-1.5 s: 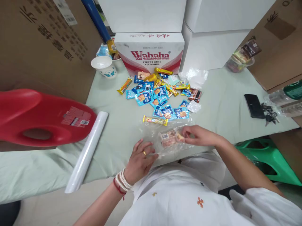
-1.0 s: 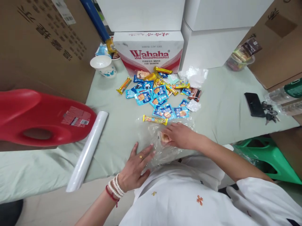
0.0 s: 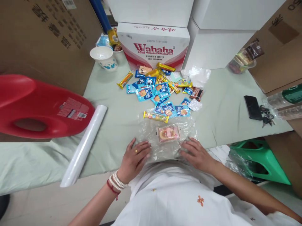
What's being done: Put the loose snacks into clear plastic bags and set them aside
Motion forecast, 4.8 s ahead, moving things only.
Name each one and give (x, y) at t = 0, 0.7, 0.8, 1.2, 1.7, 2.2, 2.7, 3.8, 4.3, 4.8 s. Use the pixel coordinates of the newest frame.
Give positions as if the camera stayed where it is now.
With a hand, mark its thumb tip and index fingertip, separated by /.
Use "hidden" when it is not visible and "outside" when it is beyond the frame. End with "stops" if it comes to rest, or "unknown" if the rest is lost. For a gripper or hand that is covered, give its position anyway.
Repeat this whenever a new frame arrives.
pink snack packet: (168, 134) (169, 132) (168, 132) (170, 132) (168, 133) (168, 137) (169, 135) (168, 129) (158, 134) (161, 133)
clear plastic wrap: (168, 142) (158, 133) (158, 133) (170, 136) (169, 138) (159, 136) (166, 134) (169, 129) (158, 134) (159, 133)
left hand: (146, 154)/(152, 150) (131, 135)/(129, 131) (139, 140)/(139, 133) (168, 135)/(169, 127) (156, 148)/(156, 150) (130, 135)/(129, 135) (165, 143)/(170, 137) (160, 140)/(163, 142) (149, 129)/(147, 132) (151, 136)/(151, 139)
right hand: (185, 157)/(179, 154) (177, 127)/(177, 130) (177, 128)/(177, 130) (179, 128)/(177, 130) (173, 129)/(168, 127) (172, 129)/(168, 132) (173, 126)/(170, 130) (167, 144)/(160, 144) (166, 140)/(159, 138) (170, 139)/(162, 138)

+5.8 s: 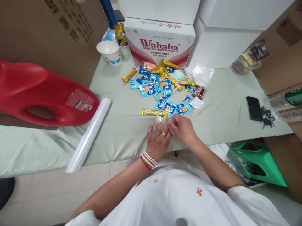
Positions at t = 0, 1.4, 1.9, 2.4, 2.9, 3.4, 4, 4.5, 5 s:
pink snack packet: (161, 124) (197, 108) (218, 72) stops
clear plastic wrap: (163, 123) (197, 107) (218, 71) stops
clear plastic wrap: (197, 103) (197, 103) (197, 103) (195, 103) (175, 114) (177, 120) (174, 120) (168, 121) (164, 117)
left hand: (168, 135)/(172, 128) (161, 125)/(161, 121) (136, 143)/(137, 141) (138, 144)/(138, 142) (176, 117)/(172, 115) (166, 120)/(162, 122) (179, 122)/(176, 125) (159, 118)/(154, 122) (157, 114)/(153, 116)
right hand: (171, 123)/(172, 124) (206, 102)/(204, 103) (226, 59)/(224, 60) (205, 102)/(201, 101) (177, 115)/(177, 115) (188, 115)/(187, 114) (179, 120)/(179, 118) (180, 120)/(181, 115) (176, 120)/(176, 122)

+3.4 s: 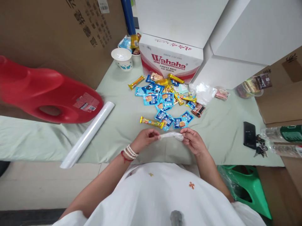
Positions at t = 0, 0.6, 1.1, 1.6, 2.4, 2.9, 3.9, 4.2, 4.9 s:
clear plastic wrap: (171, 136) (169, 135) (162, 134) (159, 129) (158, 136) (168, 131) (155, 134) (157, 131) (154, 134)
left hand: (161, 135)/(157, 135) (172, 139)/(170, 140) (154, 132)/(149, 134) (154, 128)/(149, 128) (147, 126)/(145, 126) (157, 128)/(153, 131) (158, 131)/(153, 136) (149, 130)/(145, 133) (142, 128)/(139, 131)
right hand: (182, 134)/(182, 132) (172, 137)/(173, 135) (174, 137)/(176, 131) (171, 136)/(170, 137) (182, 130)/(184, 131) (174, 126)/(172, 127) (160, 133)/(160, 135) (172, 129)/(173, 130) (169, 131)/(169, 133)

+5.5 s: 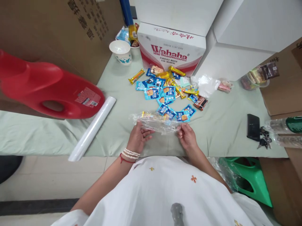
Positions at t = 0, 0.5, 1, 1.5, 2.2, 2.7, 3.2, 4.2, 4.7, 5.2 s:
clear plastic wrap: (159, 126) (166, 136) (169, 139) (165, 139) (167, 139) (173, 138) (179, 136) (171, 141) stops
left hand: (144, 120)/(146, 126) (148, 145)/(145, 140) (156, 133)/(161, 127) (151, 140)/(149, 129) (152, 137)/(156, 127) (152, 138)/(152, 135) (160, 133)/(163, 124) (162, 140)/(161, 126) stops
right hand: (181, 124)/(182, 127) (187, 121)/(188, 125) (188, 126)/(188, 129) (177, 119)/(176, 113) (186, 150)/(181, 156) (164, 142)/(160, 136) (156, 155)/(151, 149) (171, 92)/(174, 88) (171, 96)/(177, 96) (167, 97)/(169, 95)

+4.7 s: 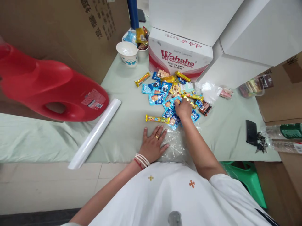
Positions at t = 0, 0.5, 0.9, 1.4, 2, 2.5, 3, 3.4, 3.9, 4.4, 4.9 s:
clear plastic wrap: (176, 144) (176, 144) (176, 144) (176, 144) (176, 144) (176, 144) (175, 150) (175, 140) (174, 137) (173, 135) (166, 138)
bunch of blue snack packets: (174, 103) (172, 103) (171, 104) (169, 104) (185, 126) (174, 139) (177, 137) (177, 137) (177, 137) (177, 137) (172, 138)
left hand: (167, 144)/(167, 131) (167, 144)/(167, 132) (167, 144)/(167, 132) (167, 144)/(167, 131) (167, 144)/(167, 131) (161, 144)/(161, 130) (150, 158)/(161, 146) (159, 145)/(158, 148) (156, 131)/(152, 123) (161, 128)/(151, 117) (147, 139)/(150, 143)
right hand: (177, 100)/(182, 101) (174, 101)/(175, 99) (182, 107)/(182, 99) (170, 106)/(166, 101) (186, 122)/(179, 115) (176, 137)/(170, 131) (194, 163)/(189, 156) (195, 141)/(192, 142) (186, 128)/(185, 115) (178, 125)/(175, 126) (180, 141)/(173, 138)

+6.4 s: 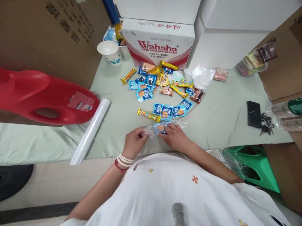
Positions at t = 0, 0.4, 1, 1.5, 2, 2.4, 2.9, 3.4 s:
clear plastic wrap: (158, 129) (171, 126) (162, 125) (171, 122) (232, 82) (221, 82) stops
bunch of blue snack packets: (161, 128) (168, 127) (162, 125) (171, 123) (232, 83) (221, 82) stops
left hand: (149, 133)/(149, 135) (164, 128)/(167, 125) (161, 128)/(160, 124) (163, 128)/(163, 119) (137, 139)/(137, 135) (138, 140)/(140, 136) stops
right hand: (163, 138)/(159, 136) (175, 132)/(172, 129) (165, 130)/(162, 130) (178, 124)/(174, 121) (231, 84)/(232, 83) (227, 84)/(227, 83) (206, 83)/(206, 82) (205, 83)/(207, 82)

